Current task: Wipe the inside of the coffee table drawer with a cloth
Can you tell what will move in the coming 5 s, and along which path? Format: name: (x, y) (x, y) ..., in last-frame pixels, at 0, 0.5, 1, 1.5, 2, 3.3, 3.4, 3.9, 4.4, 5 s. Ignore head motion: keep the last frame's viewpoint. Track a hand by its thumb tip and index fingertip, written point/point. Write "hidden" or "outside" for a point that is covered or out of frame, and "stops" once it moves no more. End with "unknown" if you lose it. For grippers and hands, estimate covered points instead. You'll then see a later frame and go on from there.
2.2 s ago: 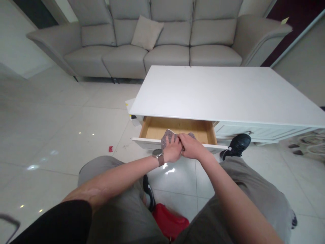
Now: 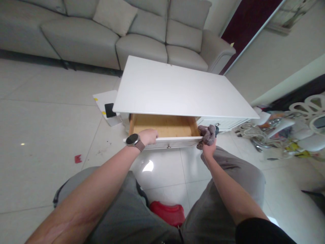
gray-brown patterned cloth: (207, 135) (182, 150) (183, 149) (184, 147) (193, 141) (152, 150) (150, 151) (160, 151) (158, 148) (144, 152)
left hand: (153, 143)/(157, 142) (155, 140)/(158, 141) (157, 140)/(159, 141) (183, 130)/(186, 140) (180, 134)/(177, 129) (153, 137)/(151, 140) (152, 138)/(151, 141) (154, 140)/(154, 142) (154, 141)/(155, 142) (164, 136)/(155, 137)
right hand: (203, 141)/(210, 136) (182, 150)/(181, 150) (183, 149)/(182, 148) (199, 148)/(194, 144) (199, 144)/(199, 140) unknown

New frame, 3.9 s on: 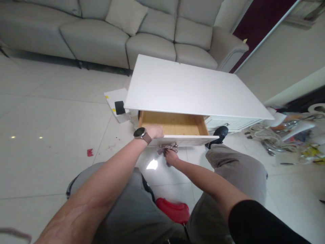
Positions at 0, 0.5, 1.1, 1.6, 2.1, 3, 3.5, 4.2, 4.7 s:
gray-brown patterned cloth: (168, 148) (165, 145) (152, 148) (164, 145) (176, 141) stops
left hand: (163, 137)/(162, 139) (163, 138)/(163, 139) (173, 133)/(163, 134) (174, 130)/(164, 133) unknown
right hand: (163, 159)/(162, 161) (163, 159)/(163, 162) (148, 153)/(147, 154) unknown

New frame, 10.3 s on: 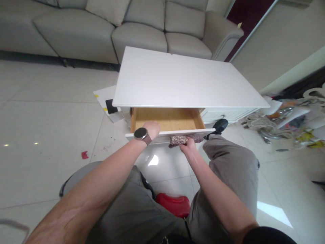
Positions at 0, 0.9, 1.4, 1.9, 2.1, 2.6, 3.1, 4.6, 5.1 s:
gray-brown patterned cloth: (186, 140) (210, 125) (184, 92) stops
wooden drawer with white front: (168, 124) (168, 124) (168, 124) (167, 123) (167, 123) (165, 118) (165, 116) (170, 115) (170, 115)
right hand: (185, 135)/(185, 131) (207, 127)/(207, 125) (191, 100)/(189, 89) (191, 134)/(186, 114) (191, 132)/(186, 113) (187, 115)/(188, 104) (186, 110)/(188, 103) (184, 148)/(175, 141) (181, 169)/(176, 161)

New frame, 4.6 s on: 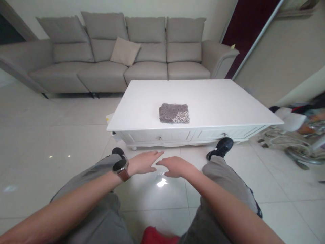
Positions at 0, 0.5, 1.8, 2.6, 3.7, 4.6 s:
wooden drawer with white front: (159, 136) (159, 136) (159, 136) (159, 136) hidden (157, 144)
left hand: (156, 171)/(163, 155) (152, 186)/(154, 185) (150, 184)/(152, 182) (153, 180)/(156, 175) (152, 159)/(157, 147) (151, 156)/(152, 157)
right hand: (165, 175)/(157, 166) (158, 201)/(157, 190) (156, 197)/(154, 187) (161, 149)/(159, 143) unknown

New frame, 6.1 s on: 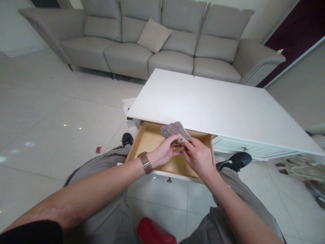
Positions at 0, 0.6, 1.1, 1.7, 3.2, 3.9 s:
gray-brown patterned cloth: (175, 134) (173, 144) (172, 151) (190, 146) (151, 152) (189, 162)
right hand: (185, 148)/(182, 146) (175, 177)/(175, 173) (177, 179)/(174, 176) (175, 180)/(171, 177) (176, 179)/(170, 174) (176, 182)/(173, 175)

